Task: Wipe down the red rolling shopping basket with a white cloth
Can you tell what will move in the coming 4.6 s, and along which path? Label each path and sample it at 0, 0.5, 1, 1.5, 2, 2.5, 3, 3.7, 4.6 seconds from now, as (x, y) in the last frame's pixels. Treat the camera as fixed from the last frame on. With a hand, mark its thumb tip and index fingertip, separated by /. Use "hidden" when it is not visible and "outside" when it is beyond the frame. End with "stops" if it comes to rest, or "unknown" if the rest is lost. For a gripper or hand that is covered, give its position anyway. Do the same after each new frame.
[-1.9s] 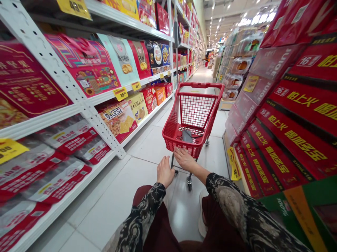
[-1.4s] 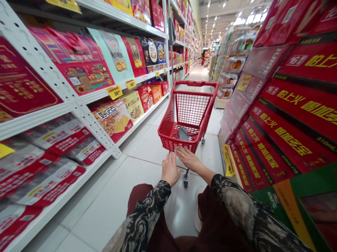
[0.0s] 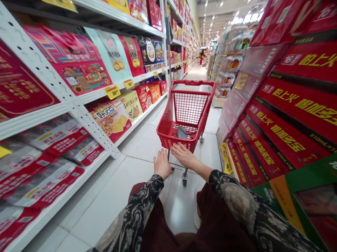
red rolling shopping basket: (184, 122) (184, 122) (184, 121) (186, 119) (188, 120) (184, 120) (178, 119) (190, 118) (180, 113)
white cloth: (173, 148) (175, 146) (176, 143) (177, 141) (193, 146) (204, 134) (202, 136) (194, 135) (200, 130)
left hand: (167, 164)/(165, 150) (163, 164)/(161, 150) (160, 161)/(158, 147) (167, 141)/(170, 135) (180, 147)/(181, 141) (186, 149)/(190, 142) (187, 147)/(190, 138) (187, 138)/(183, 126) (182, 137)/(181, 124)
right hand: (175, 155)/(170, 150) (169, 153)/(164, 149) (165, 154)/(162, 150) (183, 143)/(179, 137) (199, 146)/(193, 138) (211, 136)/(208, 126) (207, 140)/(201, 137) (195, 141)/(193, 134) (203, 138)/(202, 129)

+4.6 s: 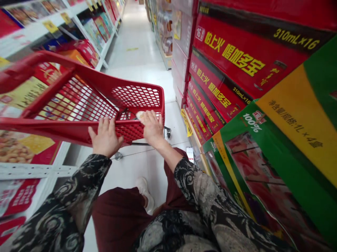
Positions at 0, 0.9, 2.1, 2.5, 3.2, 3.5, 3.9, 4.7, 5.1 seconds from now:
red rolling shopping basket: (97, 105) (99, 118) (114, 119) (109, 120) (115, 120) (112, 126) (115, 120) (112, 119) (109, 119)
white cloth: (141, 115) (152, 118) hidden hidden (74, 131) (72, 132) (102, 128) (94, 129) (126, 126)
left hand: (122, 133)/(113, 118) (120, 141)/(117, 124) (139, 123)/(141, 123) (118, 126)/(123, 122) (69, 130)/(78, 122) (68, 130)/(73, 119) (99, 135)/(101, 123) (95, 135)/(95, 122) (127, 134)/(128, 122)
right hand: (147, 124)/(143, 113) (157, 128)/(154, 115) (160, 131)/(154, 121) (152, 129)/(146, 121) (165, 126)/(155, 121) (165, 129)/(156, 119) (162, 131)/(154, 119) stops

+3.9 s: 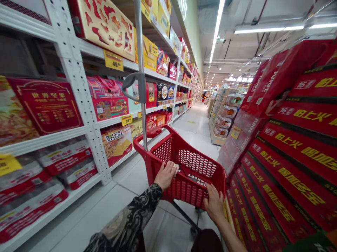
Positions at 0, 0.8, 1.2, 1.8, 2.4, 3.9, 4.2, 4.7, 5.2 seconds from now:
red rolling shopping basket: (182, 168) (182, 167) (180, 166) (179, 164) stops
white cloth: (175, 169) (172, 167) (188, 177) (181, 173) (190, 177) (190, 182) (215, 192) (205, 185) (198, 185)
left hand: (172, 172)/(176, 165) (172, 171)/(175, 163) (187, 183)/(190, 175) (180, 177)/(183, 170) (189, 182)/(192, 175) (184, 190)/(186, 175) stops
right hand: (208, 198)/(205, 183) (210, 200)/(206, 185) (209, 200)/(205, 185) (208, 200)/(205, 185) (207, 197)/(206, 183) (191, 186)/(189, 176) (218, 197)/(214, 189) (207, 194)/(205, 182) (201, 195)/(201, 181)

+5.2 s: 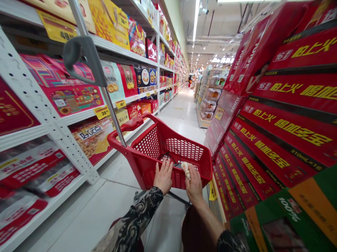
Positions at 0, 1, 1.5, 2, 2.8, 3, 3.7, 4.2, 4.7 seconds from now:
red rolling shopping basket: (163, 153) (168, 154) (171, 158) (169, 156) (170, 157) (170, 156) stops
white cloth: (186, 169) (186, 166) (192, 173) (173, 164) (154, 158) (144, 154) (143, 152) (162, 162) (170, 164)
left hand: (172, 177)/(174, 162) (169, 173)/(171, 160) (192, 170)/(193, 166) (174, 167)/(176, 160) (154, 161)/(157, 153) (144, 156)/(148, 148) (143, 156)/(145, 149) (160, 163)/(164, 156) (168, 166)/(171, 160)
right hand: (189, 178)/(189, 165) (192, 175)/(190, 162) (196, 179)/(199, 165) unknown

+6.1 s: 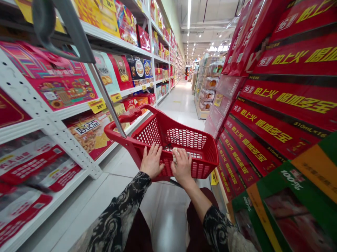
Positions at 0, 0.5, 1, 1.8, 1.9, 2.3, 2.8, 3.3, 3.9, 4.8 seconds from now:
red rolling shopping basket: (166, 144) (165, 145) (164, 145) (164, 144) (164, 144) (164, 145) (165, 147) (164, 154) (161, 157) (164, 150)
white cloth: (175, 154) (195, 157) (199, 157) (211, 160) (204, 158) (188, 157) (167, 152) (148, 144) (100, 117) (110, 140)
left hand: (163, 162)/(162, 147) (163, 161)/(162, 147) (172, 167)/(173, 151) (174, 168)/(175, 153) (174, 168)/(175, 153) (170, 171)/(172, 155) (158, 162)/(157, 146) (138, 154)/(132, 138) (118, 156)/(104, 140) (119, 171)/(109, 156)
right hand: (176, 162)/(174, 151) (197, 165)/(193, 155) (202, 166)/(198, 155) (214, 170)/(211, 158) (208, 169)/(204, 157) (191, 163)/(188, 153) (173, 159)/(168, 149) (156, 149)/(148, 140) (110, 131)/(96, 125) (119, 151)/(109, 145)

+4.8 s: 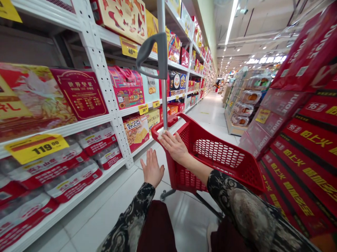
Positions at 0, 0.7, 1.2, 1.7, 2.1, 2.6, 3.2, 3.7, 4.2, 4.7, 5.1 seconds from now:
red rolling shopping basket: (204, 155) (203, 155) (202, 157) (204, 157) (201, 157) (201, 157) (201, 155) (201, 155) (199, 154) (199, 150) (200, 150)
white cloth: (161, 137) (167, 150) (172, 163) (177, 169) (187, 155) (187, 155) (199, 164) (202, 176) (211, 183) (213, 175) (221, 169)
left hand: (161, 165)/(155, 150) (165, 171)/(161, 156) (173, 176)/(168, 162) (182, 170)/(184, 166) (183, 179)/(178, 167) (181, 186)/(176, 168) (188, 191)/(186, 172) (199, 202)/(197, 180) (207, 208)/(207, 185) (203, 185)/(201, 167) (209, 193)/(209, 173)
right hand: (166, 147)/(159, 141) (172, 161)/(165, 155) (176, 171)/(172, 163) (181, 179)/(176, 166) (188, 165)/(182, 158) (187, 165)/(181, 158) (202, 175)/(195, 167) (206, 186)/(200, 178) (214, 193)/(208, 185) (221, 182)/(214, 173) (224, 179)/(219, 169)

